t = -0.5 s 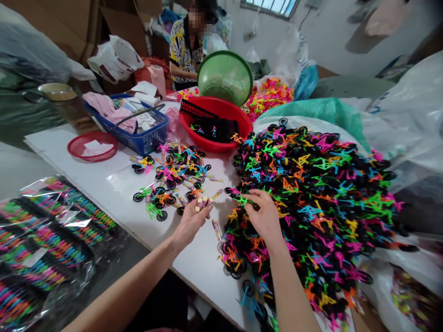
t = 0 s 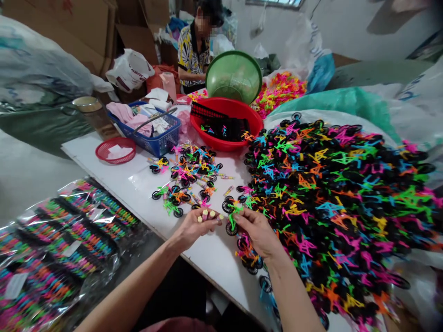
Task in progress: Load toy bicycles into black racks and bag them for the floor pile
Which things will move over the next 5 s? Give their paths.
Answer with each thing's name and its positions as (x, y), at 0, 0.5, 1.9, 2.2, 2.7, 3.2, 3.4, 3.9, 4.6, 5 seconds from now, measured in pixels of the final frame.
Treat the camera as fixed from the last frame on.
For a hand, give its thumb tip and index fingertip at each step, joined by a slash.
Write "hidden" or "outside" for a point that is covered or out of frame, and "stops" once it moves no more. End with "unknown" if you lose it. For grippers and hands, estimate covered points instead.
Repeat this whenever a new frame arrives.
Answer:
bunch of small candy sticks: (206, 215) (208, 232) (201, 218) (203, 227) (178, 198) (202, 206) (207, 219) (208, 214) (201, 227) (201, 226)
green and yellow toy bicycle: (232, 217) (221, 229) hidden hidden hidden hidden hidden hidden hidden hidden
yellow and orange toy bicycle: hidden hidden (222, 223) (225, 235) (211, 190) hidden hidden hidden hidden hidden
left hand: (219, 222)/(218, 220) (216, 232)/(215, 235) (218, 223)/(216, 223) (220, 230)/(217, 230) (190, 195)/(191, 191) (214, 205)/(213, 206) (215, 207)/(215, 209) (218, 211)/(214, 204) (212, 225)/(210, 214) (213, 224)/(212, 219)
right hand: (230, 214)/(233, 222) (223, 223)/(223, 232) (224, 221)/(220, 217) (225, 232)/(220, 226) (212, 190)/(207, 179) (231, 183)/(228, 182) (228, 189)/(226, 191) (219, 226)/(218, 217) (226, 206)/(219, 206) (221, 194)/(225, 195)

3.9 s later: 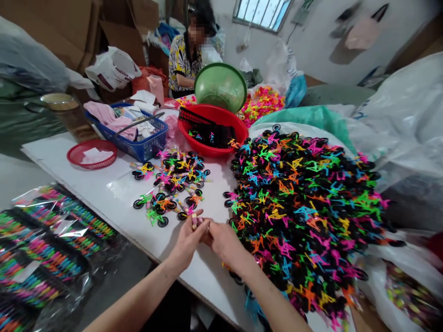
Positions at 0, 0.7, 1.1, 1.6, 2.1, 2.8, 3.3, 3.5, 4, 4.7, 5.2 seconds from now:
bunch of small candy sticks: (195, 221) (188, 234) (188, 233) (188, 224) (195, 215) (213, 223) (197, 229) (199, 234) (185, 224) (182, 234) (193, 228)
pink and green toy bicycle: hidden hidden (211, 198) (216, 206) (229, 209) (232, 236) (221, 230) (223, 234) (208, 220) (199, 225) hidden
left hand: (206, 218)/(202, 210) (200, 233)/(198, 221) (200, 231)/(199, 226) (202, 222)/(201, 224) (206, 211)/(203, 209) (227, 222)/(227, 216) (217, 234)/(213, 230) (214, 236)/(212, 231) (200, 225)/(196, 217) (193, 227)/(193, 223) (204, 230)/(204, 224)
right hand: (207, 232)/(205, 224) (214, 212)/(206, 212) (209, 199)/(213, 200) (216, 210)/(216, 211) (227, 204)/(225, 211) (230, 233)/(232, 243) (226, 227)/(227, 236) (224, 230)/(224, 238) (209, 210)/(213, 219) (199, 218)/(207, 226) (224, 205)/(218, 205)

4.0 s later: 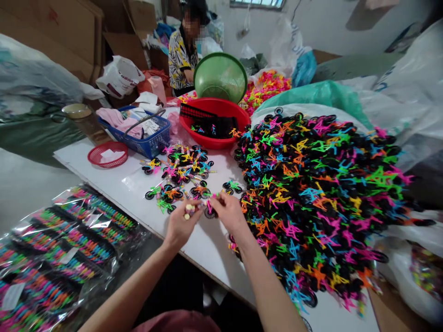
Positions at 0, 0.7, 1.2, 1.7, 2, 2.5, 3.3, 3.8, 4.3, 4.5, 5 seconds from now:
bunch of small candy sticks: (189, 210) (187, 219) (197, 214) (196, 212) (198, 217) (182, 199) (209, 204) (197, 201) (197, 221) (198, 224) (198, 233)
pink and green toy bicycle: (210, 205) (202, 210) hidden hidden hidden hidden hidden hidden hidden hidden hidden
yellow and pink toy bicycle: (224, 193) (224, 193) (224, 196) (213, 212) (214, 221) (196, 181) hidden hidden hidden hidden hidden
green and blue toy bicycle: (233, 187) (233, 187) (233, 187) (233, 187) (233, 187) (229, 198) (220, 220) (225, 210) (214, 218) (216, 222) (217, 224)
left hand: (202, 210)/(199, 203) (197, 212)/(197, 209) (207, 215)/(208, 211) (206, 214)/(206, 215) (207, 221)/(203, 226) (192, 203)/(194, 204) (221, 207)/(217, 200) (205, 206)/(207, 202) (207, 214)/(209, 217) (207, 217)/(209, 222) (207, 220)/(210, 225)
right hand: (209, 195)/(214, 204) (202, 203)/(209, 211) (227, 192)/(222, 193) (213, 209)/(218, 217) (214, 215)/(219, 222) (204, 179)/(205, 180) (217, 229)/(222, 213) (223, 205)/(223, 212) (215, 213)/(219, 219) (216, 216)/(219, 222) (216, 217)/(216, 223)

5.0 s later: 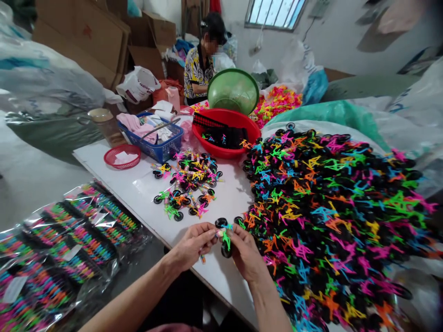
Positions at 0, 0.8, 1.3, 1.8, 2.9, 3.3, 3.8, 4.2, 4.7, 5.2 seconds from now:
bunch of small candy sticks: (206, 243) (213, 233) (201, 216) (217, 236) (256, 230) (267, 243) (292, 272) (258, 262) (246, 265) hidden
green and blue toy bicycle: (225, 236) (205, 185) hidden hidden hidden hidden hidden hidden hidden hidden
orange toy bicycle with yellow handlebar: hidden hidden hidden hidden (285, 244) (319, 265) (379, 326) (292, 293) (273, 282) outside
left hand: (217, 231)/(219, 237) (216, 235)/(220, 223) (206, 219)/(206, 218) (229, 230)/(227, 229) (276, 237)/(267, 229) (288, 254)/(272, 239) (313, 288)/(299, 276) (284, 288)/(272, 280) (262, 280)/(254, 281) outside
right hand: (226, 229)/(225, 235) (207, 187)/(207, 185) (228, 213)/(228, 213) (238, 227)/(231, 223) (279, 249)/(281, 230) (303, 260)/(294, 251) (347, 306)/(336, 315) (290, 286)/(284, 291) (269, 277)/(267, 285) outside

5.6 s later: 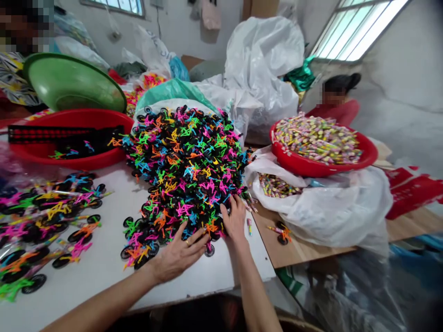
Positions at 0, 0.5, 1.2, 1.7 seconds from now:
large heap of toy bicycles: (187, 175) (190, 167) (190, 164) (182, 174)
left hand: (194, 253)/(205, 248) (180, 236)/(187, 228) (148, 210)/(150, 199) (122, 209)/(130, 207)
right hand: (222, 201)/(229, 191) (215, 196)/(227, 189) (156, 224)/(158, 205) (156, 224)/(156, 208)

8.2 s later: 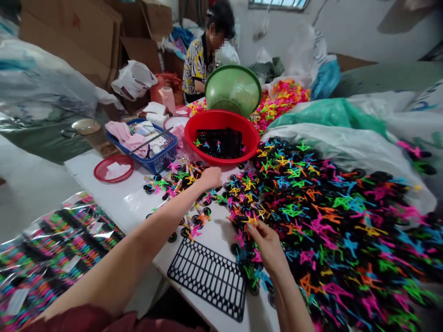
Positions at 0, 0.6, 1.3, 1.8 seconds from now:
black plastic lattice rack: (221, 141) (221, 141) (226, 144) (256, 228)
orange and yellow toy bicycle: (251, 222) (261, 209) hidden hidden
right hand: (247, 224)/(248, 230) (261, 212)/(262, 217) (236, 143)/(235, 139) (289, 256)/(288, 237)

